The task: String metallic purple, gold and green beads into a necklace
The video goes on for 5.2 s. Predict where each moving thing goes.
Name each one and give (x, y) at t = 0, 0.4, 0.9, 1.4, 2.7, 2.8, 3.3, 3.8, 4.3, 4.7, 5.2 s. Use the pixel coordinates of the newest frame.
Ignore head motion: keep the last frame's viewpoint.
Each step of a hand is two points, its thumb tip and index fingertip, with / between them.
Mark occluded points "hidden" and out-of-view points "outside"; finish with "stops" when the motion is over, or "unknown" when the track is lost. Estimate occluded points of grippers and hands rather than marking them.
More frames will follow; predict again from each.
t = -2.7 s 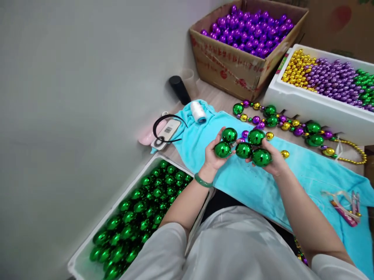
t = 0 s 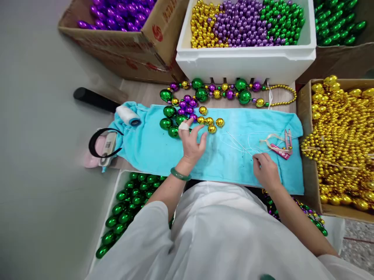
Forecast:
long beading needle with thread: (237, 143) (238, 148) (248, 143) (288, 97) (235, 140) (235, 140) (238, 140) (228, 139) (217, 141) stops
small green bead: hidden hidden hidden hidden hidden hidden hidden (198, 109) (189, 117) stops
left hand: (207, 135)/(204, 127) (217, 139)/(220, 136) (219, 154)/(223, 157) (226, 145)/(230, 149) (285, 50)/(292, 53) (285, 48)/(292, 53) (292, 12)/(295, 25) (197, 110)/(199, 105) (186, 117)/(189, 112) (184, 114)/(190, 112) (183, 114)/(189, 113)
right hand: (255, 158)/(251, 157) (252, 161)/(251, 163) (248, 146)/(249, 140) (269, 125)/(269, 123) (239, 153)/(236, 151) (239, 153)/(236, 151) (240, 153)/(238, 151) (236, 156)/(234, 153) (225, 159)/(225, 156) stops

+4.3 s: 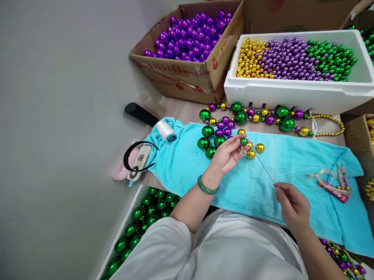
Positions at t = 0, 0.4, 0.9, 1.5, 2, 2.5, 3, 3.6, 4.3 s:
long beading needle with thread: (265, 168) (265, 170) (263, 168) (269, 166) (267, 166) (270, 165) (270, 164) (268, 166) (269, 161)
small green bead: (244, 142) (244, 142) (242, 142) (276, 179) (274, 177) (277, 177) (280, 177) (277, 177) (280, 173)
medium purple bead: hidden hidden hidden hidden (234, 130) (246, 137) (245, 137) (255, 146) (264, 144)
left hand: (241, 141)/(245, 136) (241, 138)/(247, 137) (240, 138)/(247, 137) (232, 138)/(232, 131) (238, 137)/(239, 127) (243, 137)/(248, 128) (242, 135)/(245, 129) (254, 146)/(256, 132) (264, 151)/(265, 137)
right hand: (276, 192)/(274, 188) (277, 192)/(274, 189) (277, 192)/(274, 189) (279, 187)/(277, 185) (277, 184)/(275, 184) (280, 186)/(278, 185) (283, 187)/(280, 184) (281, 186)/(278, 184) (284, 180)/(281, 180)

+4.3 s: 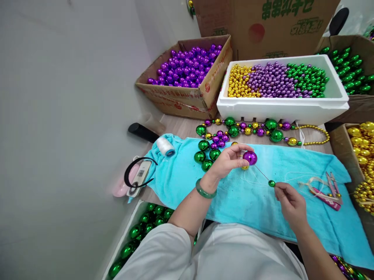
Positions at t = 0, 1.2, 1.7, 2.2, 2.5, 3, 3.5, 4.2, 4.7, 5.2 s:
long beading needle with thread: (261, 172) (269, 163) (263, 165) (269, 167) (265, 164) (252, 170) (249, 172) (248, 172) (242, 178) (243, 177)
small green bead: (272, 184) (276, 177) (273, 179) (276, 178) (276, 181) (264, 183) (259, 183) (261, 187) (257, 191) (257, 189)
medium purple bead: (250, 158) (271, 169) (267, 171) (270, 170) (270, 173) (257, 174) (253, 174) (255, 178) (249, 184) (249, 181)
small gold bead: hidden hidden hidden hidden (251, 131) (233, 147) (247, 167) (250, 171) (242, 176) (242, 174)
large green bead: (220, 172) (220, 172) (220, 172) (220, 172) (220, 172) (220, 172) (222, 170) (224, 167) (220, 160) (226, 163)
left hand: (250, 164)/(251, 151) (242, 108)/(245, 103) unknown
right hand: (276, 190)/(274, 190) (277, 182)/(275, 183) (276, 182)/(273, 183) (280, 182)/(277, 183) (279, 187)/(277, 186) (267, 191)/(265, 189) (262, 188)/(260, 189) (263, 193)/(262, 194) (260, 197)/(259, 198) (260, 196)/(259, 196)

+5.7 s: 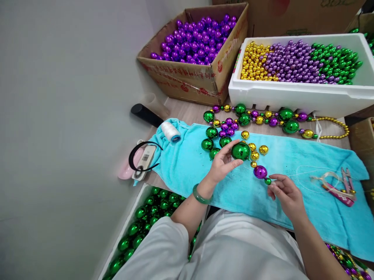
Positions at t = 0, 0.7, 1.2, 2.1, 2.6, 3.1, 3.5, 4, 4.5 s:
long beading needle with thread: (255, 166) (256, 164) (260, 168) (274, 152) (284, 153) (309, 148) (291, 149) (274, 156) (274, 157)
small green bead: (268, 181) (271, 181) (275, 186) (262, 193) stops
medium purple bead: (260, 172) (265, 173) (268, 178) (259, 185) stops
small gold bead: (254, 164) (258, 166) (262, 170) (260, 176) stops
large green bead: (241, 152) (248, 155) (251, 159) (272, 175) stops
small lilac bead: hidden hidden hidden hidden hidden hidden (280, 113) (256, 127) (263, 138)
left hand: (243, 164)/(238, 141) (252, 172)/(244, 143) (243, 151)/(248, 148) (263, 127)/(260, 129) (288, 74)/(289, 77) (305, 68)/(314, 65) (279, 112)/(284, 110) (252, 125)/(259, 123) (262, 130)/(266, 131)
right hand: (271, 185)/(270, 179) (274, 184)/(272, 178) (276, 188)/(274, 181) (284, 172)/(279, 172) (295, 174)/(290, 174) (310, 172)/(306, 171) (302, 173)/(298, 170) (288, 178)/(284, 175) (287, 177)/(283, 175)

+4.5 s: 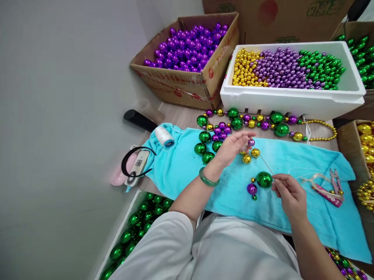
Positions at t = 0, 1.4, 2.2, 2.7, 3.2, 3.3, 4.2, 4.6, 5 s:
long beading needle with thread: (264, 160) (264, 166) (263, 164) (275, 162) (289, 153) (289, 153) (293, 153) (298, 147) (267, 150)
small lilac bead: (251, 143) (275, 178) (273, 176) (281, 170) (298, 169) (298, 169) (302, 168) (307, 167) (280, 171)
medium gold bead: hidden (238, 141) (250, 146) (272, 149) (293, 160) (294, 161) (296, 160) (302, 155) (273, 160)
small green bead: hidden hidden hidden hidden hidden hidden hidden (304, 99) (254, 123)
left hand: (250, 135)/(254, 135) (238, 146)/(236, 134) (251, 152)/(249, 136) (273, 161)/(273, 138) (313, 83)/(313, 82) (313, 84)/(312, 83) unknown
right hand: (276, 181)/(272, 179) (280, 185)/(277, 184) (277, 181)/(275, 181) (283, 175)/(280, 176) (303, 173)/(298, 174) (303, 174)/(298, 175) (306, 173)/(301, 173) (310, 174)/(306, 173) (283, 178)/(281, 178)

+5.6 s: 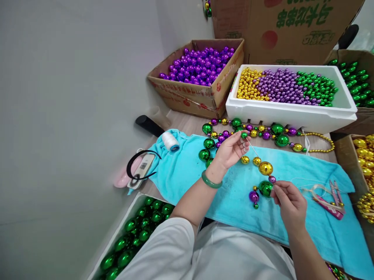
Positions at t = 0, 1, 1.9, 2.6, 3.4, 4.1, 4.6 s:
long beading needle with thread: (260, 159) (256, 163) (267, 161) (267, 163) (258, 164) (256, 165) (254, 169)
small lilac bead: (272, 180) (268, 180) (276, 179) (277, 179) (271, 180) (269, 180) (266, 186)
medium gold bead: (266, 169) (261, 170) (271, 169) (271, 169) (264, 170) (262, 172) (261, 178)
small green bead: (244, 135) (239, 139) (267, 161) (266, 160) (258, 163) (256, 164) (255, 170)
medium purple bead: hidden hidden hidden hidden (235, 142) (242, 150) (247, 160)
left hand: (241, 132)/(246, 133) (236, 136)/(241, 137) (236, 147)/(237, 145) (232, 148)/(232, 145) (235, 143)/(237, 135) (242, 154)/(244, 142) (245, 153)/(248, 154)
right hand: (275, 186)/(273, 186) (272, 186)/(271, 187) (276, 184)/(276, 184) (278, 184)/(277, 184) (274, 185)/(272, 186) (273, 186)/(271, 187) (266, 190)/(265, 185)

